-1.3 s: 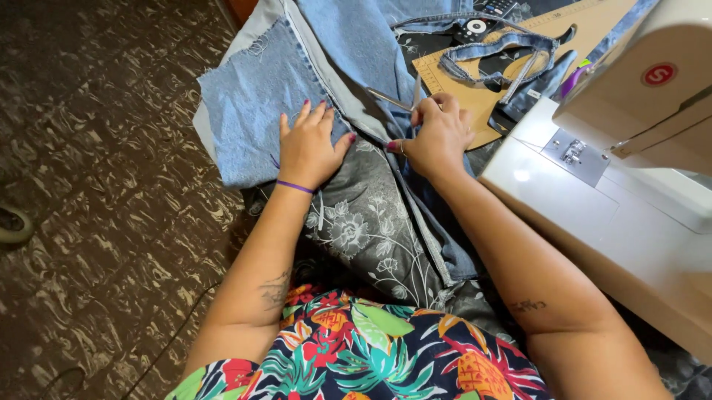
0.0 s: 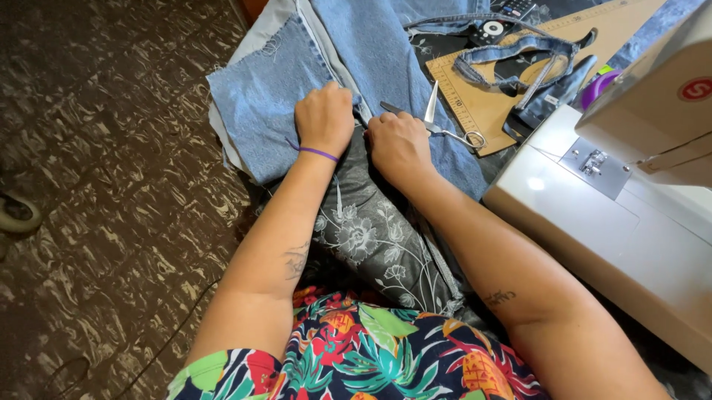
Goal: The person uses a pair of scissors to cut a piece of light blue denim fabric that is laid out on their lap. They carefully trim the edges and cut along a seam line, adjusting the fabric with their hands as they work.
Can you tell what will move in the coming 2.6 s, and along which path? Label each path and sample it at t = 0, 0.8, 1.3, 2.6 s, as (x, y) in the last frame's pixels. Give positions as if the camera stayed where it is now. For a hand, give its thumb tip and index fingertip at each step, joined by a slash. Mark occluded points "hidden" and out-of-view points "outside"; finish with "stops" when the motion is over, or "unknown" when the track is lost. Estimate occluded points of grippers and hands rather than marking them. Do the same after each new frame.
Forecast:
left hand: (344, 97)/(341, 108) (344, 91)/(347, 98) (333, 83)/(335, 86) (329, 85)/(322, 84)
right hand: (368, 130)/(377, 136) (377, 137)/(374, 139) (368, 144)/(373, 149) (370, 150)/(368, 152)

